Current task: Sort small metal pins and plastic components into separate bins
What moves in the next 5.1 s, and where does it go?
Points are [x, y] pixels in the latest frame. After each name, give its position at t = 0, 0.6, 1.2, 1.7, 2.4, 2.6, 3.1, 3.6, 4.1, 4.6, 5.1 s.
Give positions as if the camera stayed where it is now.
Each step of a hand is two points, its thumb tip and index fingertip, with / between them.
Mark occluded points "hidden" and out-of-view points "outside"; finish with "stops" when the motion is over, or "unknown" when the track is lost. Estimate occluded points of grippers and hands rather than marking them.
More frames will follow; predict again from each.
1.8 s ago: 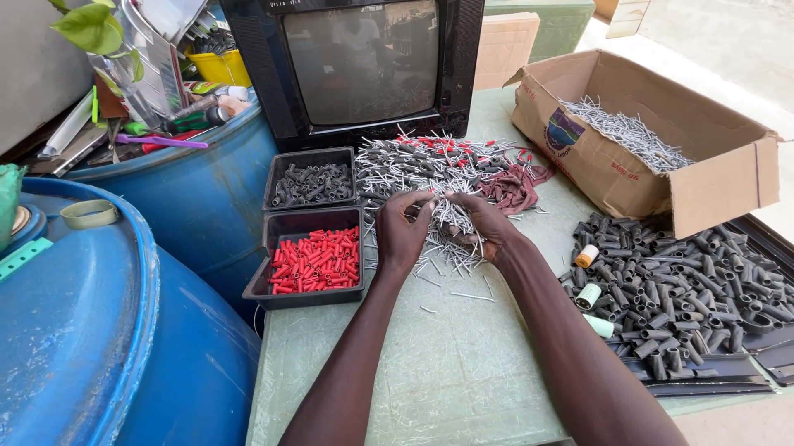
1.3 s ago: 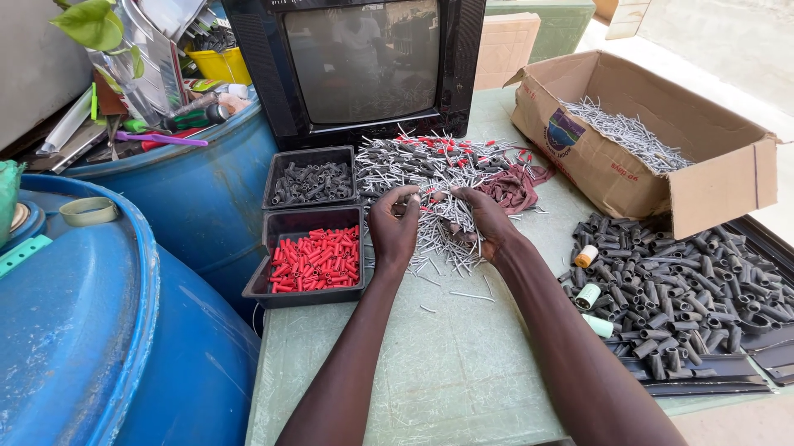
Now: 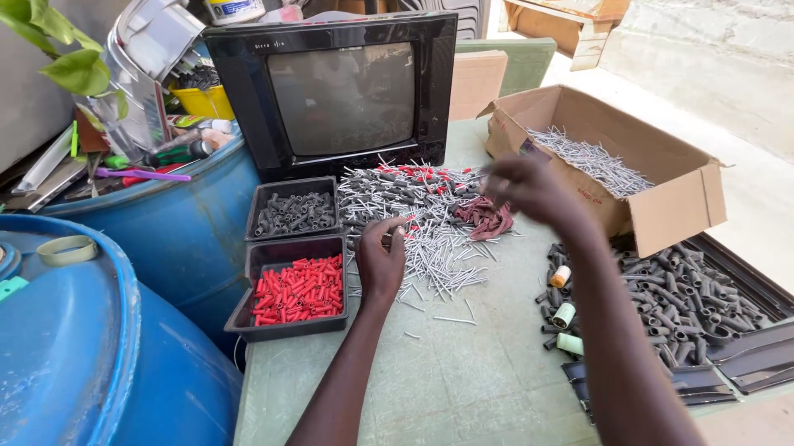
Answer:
metal pin with red plastic sleeve: hidden hidden hidden [413, 229] [413, 229] [413, 229] [413, 229] [426, 216] [441, 201] [429, 205] [417, 210]
left hand: [398, 233]/[404, 221] [397, 243]/[406, 238] [397, 250]/[402, 229] [408, 253]/[410, 235] [405, 245]/[404, 224] [407, 246]/[409, 231] [407, 247]/[410, 235] [405, 247]/[406, 228] [405, 240]/[410, 234] [398, 241]/[405, 231] [412, 234]/[411, 221]
right hand: [486, 189]/[486, 177] [441, 266]/[437, 243] [409, 238]/[408, 234] [430, 209]/[425, 205] [420, 227]/[416, 224] [424, 208]/[427, 206] [422, 227]/[419, 224] [438, 201]/[437, 202] [441, 195]/[434, 199] [417, 218]/[412, 219] [416, 218]/[413, 210]

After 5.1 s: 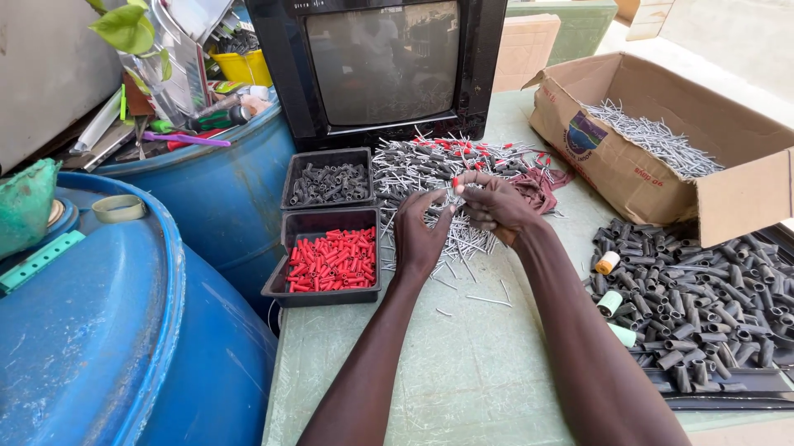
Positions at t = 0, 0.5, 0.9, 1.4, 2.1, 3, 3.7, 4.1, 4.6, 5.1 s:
left hand: [450, 209]/[450, 195] [447, 204]/[452, 207] [445, 204]/[451, 207] [444, 196]/[450, 202] [441, 201]/[445, 205] [424, 182]/[431, 183] [425, 190]/[430, 191] [443, 205]/[446, 211] [439, 209]/[440, 209] [444, 214]/[445, 207]
right hand: [455, 193]/[452, 184] [447, 194]/[444, 192] [446, 190]/[441, 191] [452, 186]/[450, 189] [441, 190]/[445, 194] [433, 221]/[441, 232] [444, 231]/[461, 237] [454, 158]/[448, 176] [335, 201]/[322, 202] [488, 209]/[482, 206]

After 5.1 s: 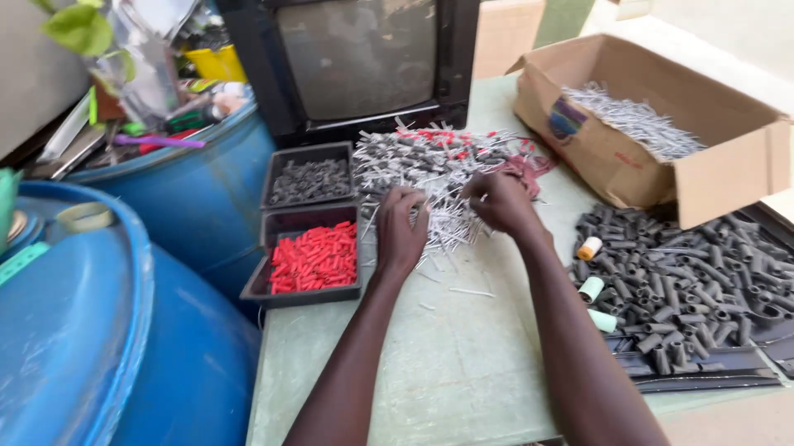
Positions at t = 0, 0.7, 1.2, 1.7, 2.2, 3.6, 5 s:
bunch of silver metal pins: [444, 217] [443, 221] [443, 226] [442, 222] [457, 205] [417, 218] [414, 214]
left hand: [425, 210]/[426, 202] [436, 242]/[438, 212] [438, 233]/[437, 204] [418, 216]/[417, 192] [419, 208]/[428, 195] [395, 204]/[414, 188] [392, 193]/[413, 168]
right hand: [471, 201]/[465, 199] [450, 252]/[453, 222] [428, 213]/[443, 203] [438, 212]/[445, 194] [460, 190]/[445, 183] [433, 173]/[410, 165] [428, 195]/[427, 192]

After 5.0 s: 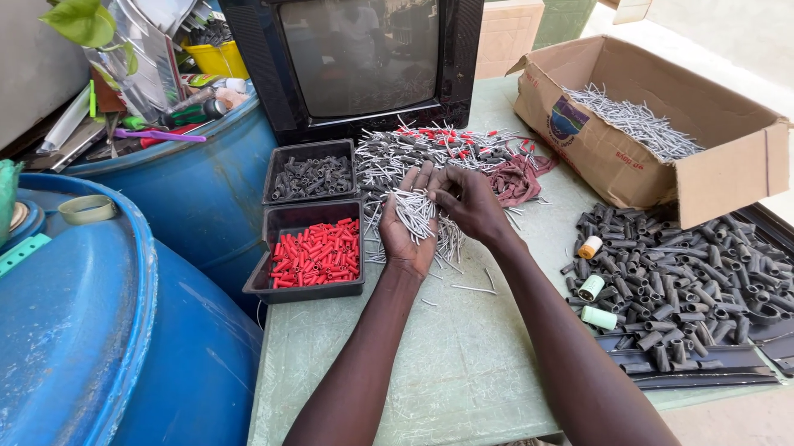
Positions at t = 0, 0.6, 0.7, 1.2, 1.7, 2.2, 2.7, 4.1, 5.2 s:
bunch of silver metal pins: [414, 212] [411, 211] [411, 211] [419, 212] [423, 209] [441, 225] [464, 219] [674, 101] hidden
left hand: [393, 190]/[415, 166] [388, 190]/[410, 165] [387, 189]/[410, 165] [396, 192]/[420, 169] [410, 187]/[424, 161] [399, 185]/[426, 151] [441, 196]/[450, 173] [408, 188]/[413, 170] [411, 237]/[418, 228]
right hand: [429, 193]/[428, 190] [440, 183]/[441, 176] [443, 182]/[440, 171] [584, 122]/[573, 116] [454, 196]/[442, 189] [460, 211]/[432, 192] [476, 206]/[456, 176] [708, 79]/[693, 74] [448, 231]/[448, 214]

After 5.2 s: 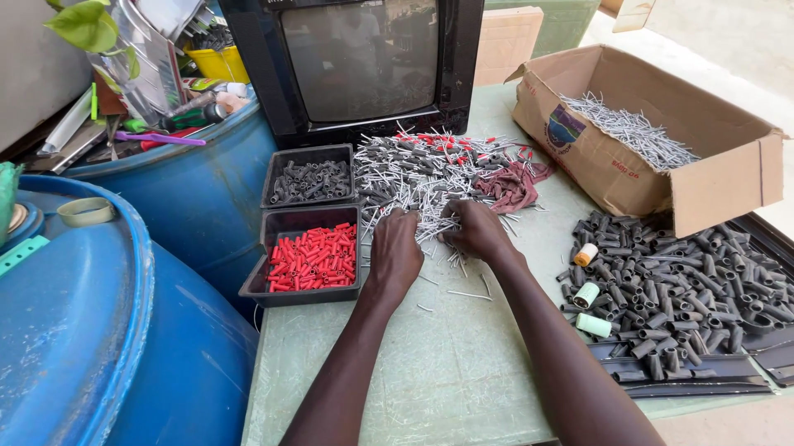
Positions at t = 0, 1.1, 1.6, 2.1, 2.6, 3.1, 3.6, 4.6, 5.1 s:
left hand: [407, 241]/[414, 232] [429, 237]/[431, 226] [414, 227]/[418, 213] [413, 238]/[412, 228] [420, 238]/[420, 230] [416, 232]/[414, 229] [408, 239]/[414, 228] [417, 224]/[418, 219] [419, 233]/[420, 222]
right hand: [445, 235]/[445, 218] [432, 189]/[435, 204] [386, 161]/[394, 156] [430, 230]/[421, 219] [460, 211]/[452, 206] [446, 227]/[439, 219] [444, 265]/[439, 228] [434, 224]/[424, 223] [425, 190]/[423, 189]

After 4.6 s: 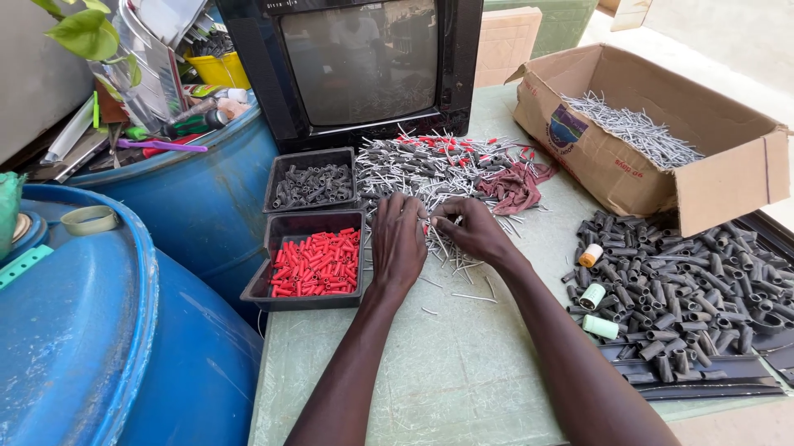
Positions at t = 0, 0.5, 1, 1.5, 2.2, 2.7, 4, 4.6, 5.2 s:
left hand: [419, 226]/[420, 220] [422, 235]/[422, 224] [420, 234]/[422, 224] [420, 236]/[420, 223] [402, 233]/[411, 228] [401, 232]/[406, 224] [405, 197]/[403, 186] [406, 194]/[409, 184] [398, 207]/[414, 181]
right hand: [436, 225]/[426, 224] [427, 191]/[424, 190] [376, 156]/[364, 151] [367, 175]/[376, 149] [406, 139]/[410, 142] [421, 202]/[418, 195] [435, 200]/[426, 199] [408, 215]/[415, 207] [446, 244]/[442, 245]

